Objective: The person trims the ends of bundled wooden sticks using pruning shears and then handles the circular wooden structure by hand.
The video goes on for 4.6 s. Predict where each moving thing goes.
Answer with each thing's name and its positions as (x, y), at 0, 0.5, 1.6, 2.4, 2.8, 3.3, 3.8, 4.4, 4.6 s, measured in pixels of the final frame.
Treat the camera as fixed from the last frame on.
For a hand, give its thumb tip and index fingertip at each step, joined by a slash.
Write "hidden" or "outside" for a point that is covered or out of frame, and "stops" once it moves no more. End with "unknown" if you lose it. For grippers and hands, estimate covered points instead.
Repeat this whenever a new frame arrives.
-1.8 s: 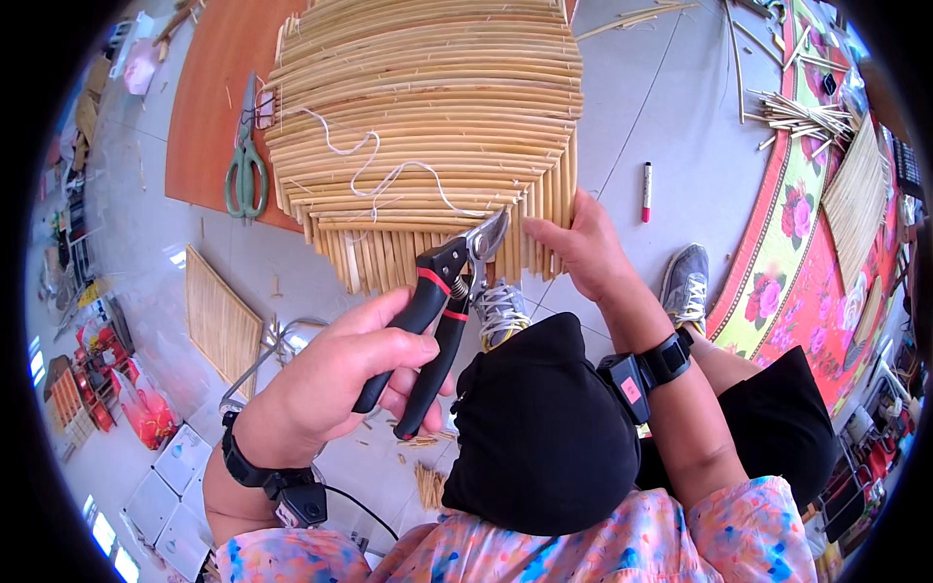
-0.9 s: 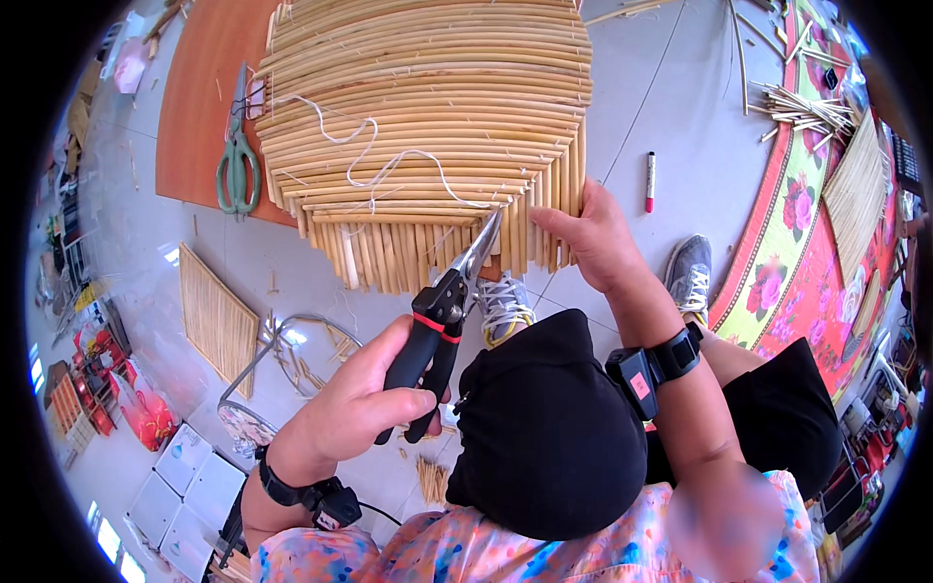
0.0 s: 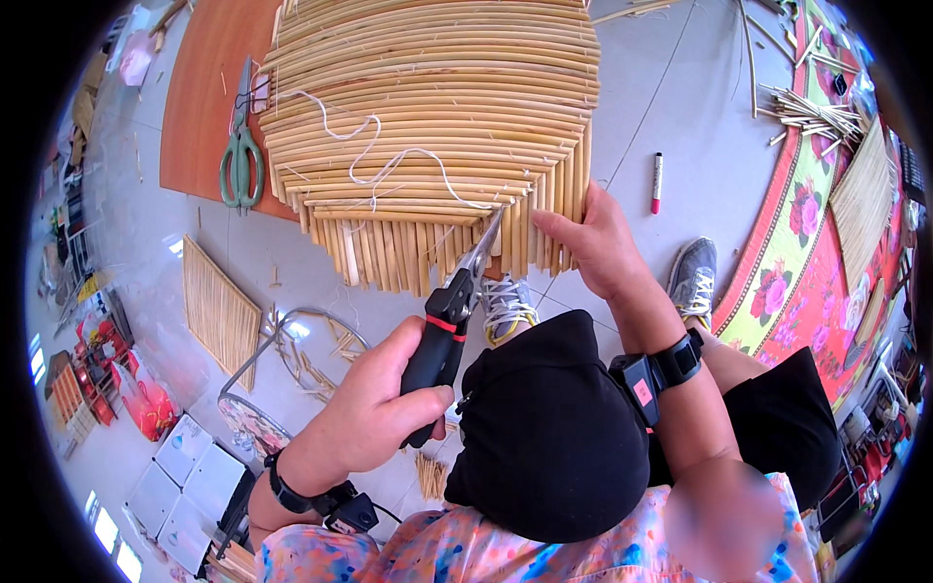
black and red pruning shears: (448, 315) (437, 330) (378, 342) (364, 329) (341, 332) (337, 328) (349, 302) (332, 294) (340, 292)
round panel of bundled wooden sticks: (432, 124) (435, 117) (456, 107) (481, 124) (480, 119) (522, 136) (509, 146) (437, 187) (437, 187)
left hand: (441, 398)/(457, 339) (424, 421)/(428, 374) (391, 422)/(399, 369) (397, 387)/(387, 350) (377, 389)/(364, 353) (368, 389)/(356, 349) (375, 370)/(365, 337) (355, 356)/(349, 336) (361, 356)/(351, 337)
right hand: (534, 211)/(538, 183) (543, 203)/(544, 177) (581, 148)/(572, 142) (569, 241)/(562, 233) (599, 151)/(594, 137) (619, 234)/(619, 213) (576, 267)/(570, 251) (317, 140)/(332, 135) (306, 165)/(309, 156)

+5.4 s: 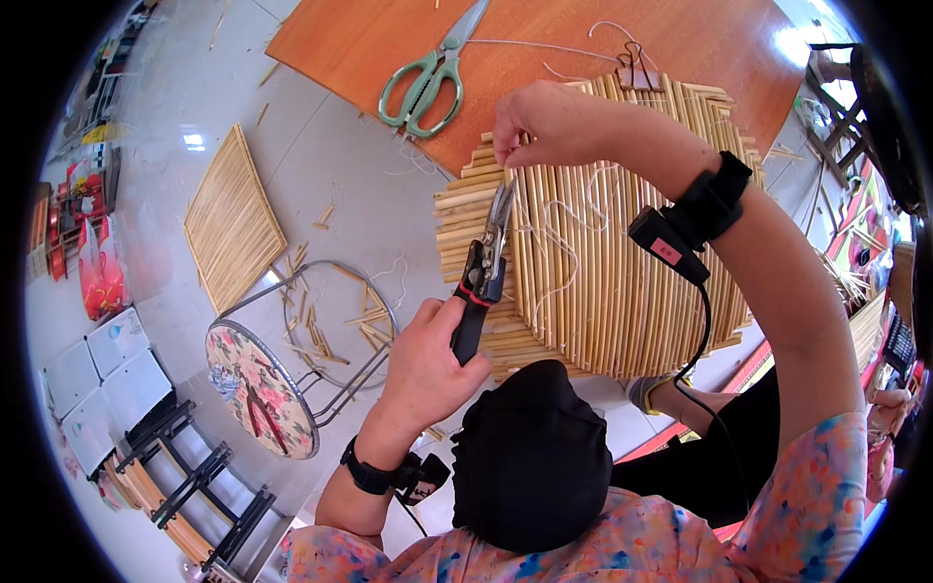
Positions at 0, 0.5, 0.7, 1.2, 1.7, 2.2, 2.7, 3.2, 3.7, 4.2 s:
black and red pruning shears: (481, 275) (485, 278) (485, 276) (482, 278) (480, 279) (479, 271) (470, 272) (458, 278) (462, 281) (472, 267)
left hand: (474, 357)/(467, 314) (481, 356)/(475, 304) (482, 356)/(477, 303) (482, 357)/(476, 308) (478, 353)/(468, 324) (470, 350)/(470, 297) (461, 350)/(451, 324) (448, 359)/(446, 315) (451, 365)/(443, 322) (455, 351)/(449, 311)
right hand: (515, 161)/(506, 157) (513, 160)/(512, 154) (511, 161)/(511, 153) (511, 162)/(511, 154) (506, 166)/(504, 156) (508, 163)/(509, 156) (499, 159)/(502, 154) (496, 125)/(512, 124) (527, 154)/(531, 150) (527, 156)/(527, 152)

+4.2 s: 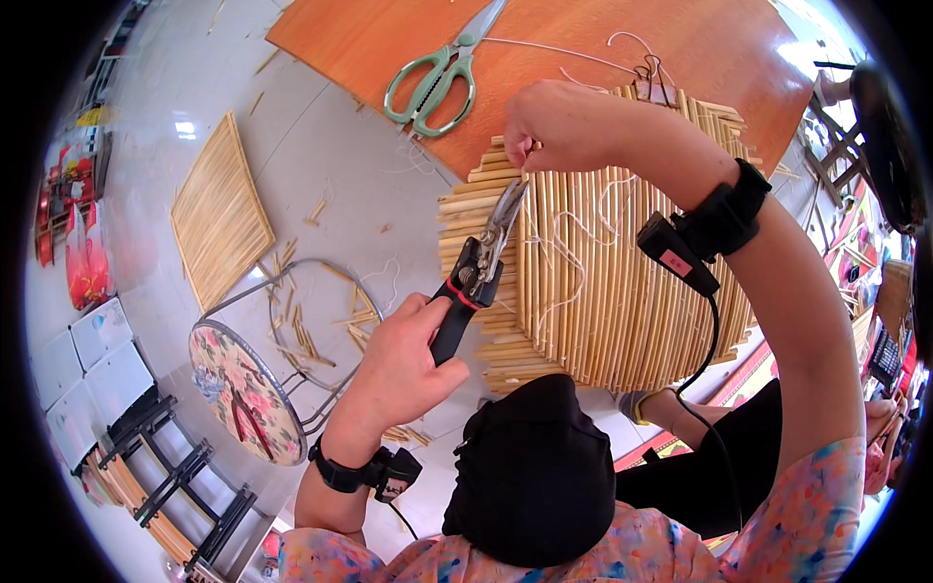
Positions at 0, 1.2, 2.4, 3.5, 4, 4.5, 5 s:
left hand: (453, 362)/(448, 320) (434, 348)/(432, 326) (448, 356)/(450, 315) (445, 349)/(439, 308) (443, 356)/(443, 314) (446, 356)/(443, 308) (468, 350)/(463, 307)
right hand: (535, 163)/(535, 158) (532, 162)/(527, 159) (532, 165)/(532, 160) (532, 149)/(535, 139) (544, 158)/(540, 151) stops

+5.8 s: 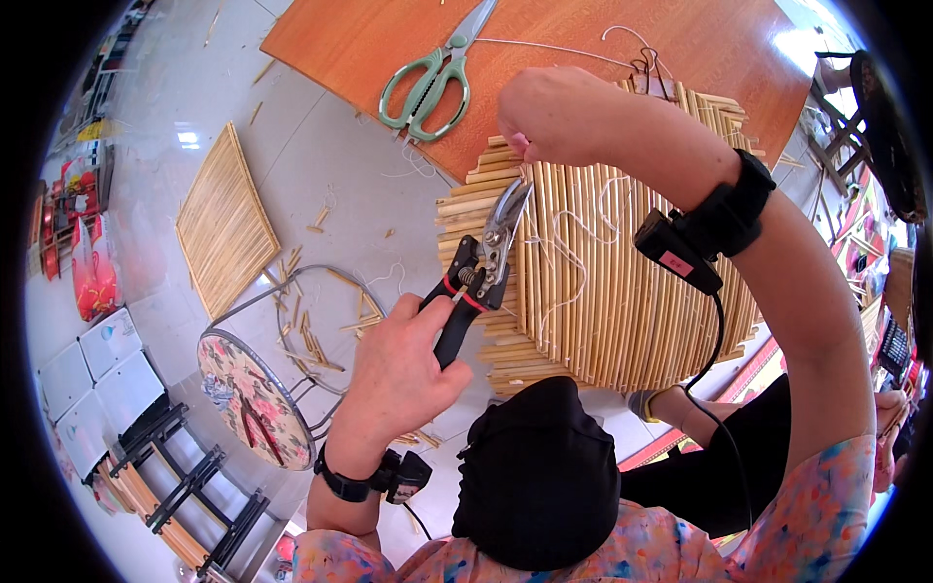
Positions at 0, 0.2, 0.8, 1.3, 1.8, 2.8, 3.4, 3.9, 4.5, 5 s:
black and red pruning shears: (475, 277) (468, 273) (461, 263) (465, 262) (457, 252) (463, 262) (408, 246) (457, 270) (471, 287) (464, 282)
left hand: (450, 361)/(446, 319) (437, 357)/(433, 315) (414, 345)/(419, 305) (427, 342)/(429, 308) (404, 332)/(415, 291) (420, 349)/(425, 312) (399, 334)/(391, 308) (449, 362)/(439, 331) (451, 369)/(445, 338) (442, 364)/(438, 331)

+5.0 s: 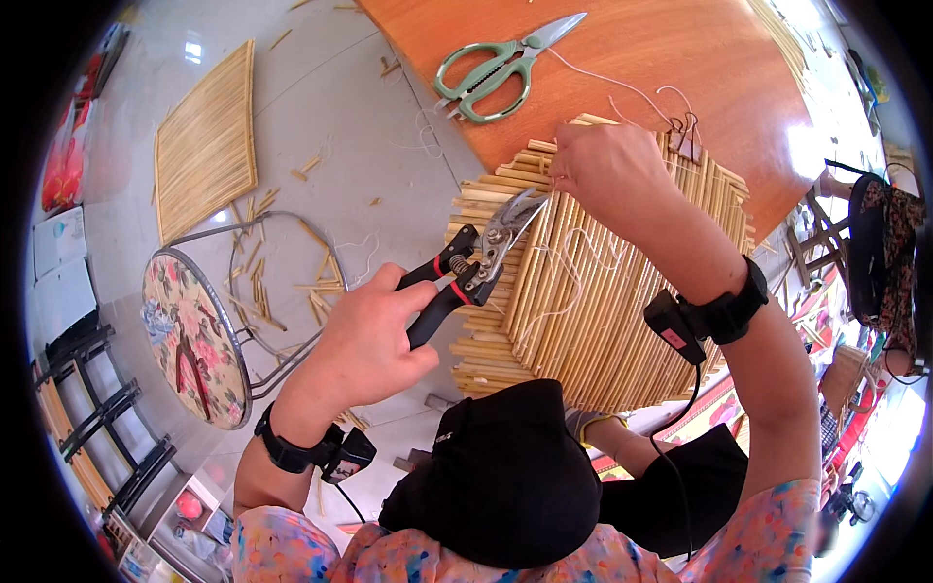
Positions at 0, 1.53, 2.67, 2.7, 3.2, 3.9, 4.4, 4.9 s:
black and red pruning shears: (464, 268) (458, 238) (472, 253) (472, 253) (477, 264) (481, 265) (481, 268) (489, 260)
left hand: (420, 346)/(423, 311) (389, 301)/(401, 273) (416, 324)/(417, 293) (420, 326)/(421, 293) (431, 340)/(444, 297) (440, 341)/(442, 306) (441, 345)/(443, 307) (446, 332)/(449, 293)

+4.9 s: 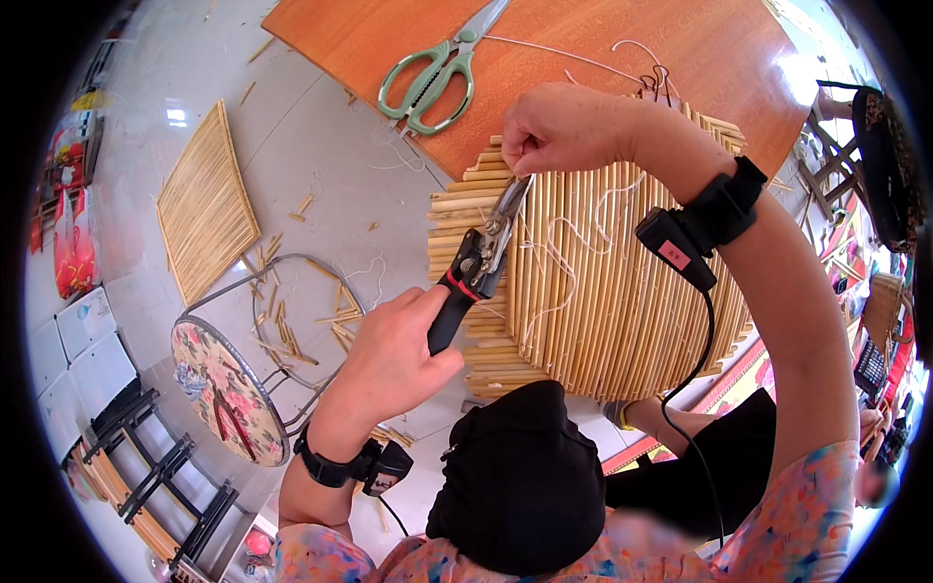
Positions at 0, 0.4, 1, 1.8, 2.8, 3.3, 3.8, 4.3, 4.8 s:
left hand: (445, 348)/(442, 308) (449, 349)/(445, 320) (450, 360)/(444, 317) (453, 353)/(444, 315) (457, 353)/(455, 310) (476, 356)/(477, 300) (482, 352)/(479, 313) (459, 360)/(457, 312) (444, 345)/(439, 300)
right hand: (529, 171)/(537, 162) (526, 171)/(531, 162) (527, 100)/(531, 95) (541, 152)/(540, 145) (541, 150)/(538, 145) (542, 148)/(540, 144) (538, 151)/(536, 144) (534, 65)/(539, 64) (552, 137)/(550, 127)

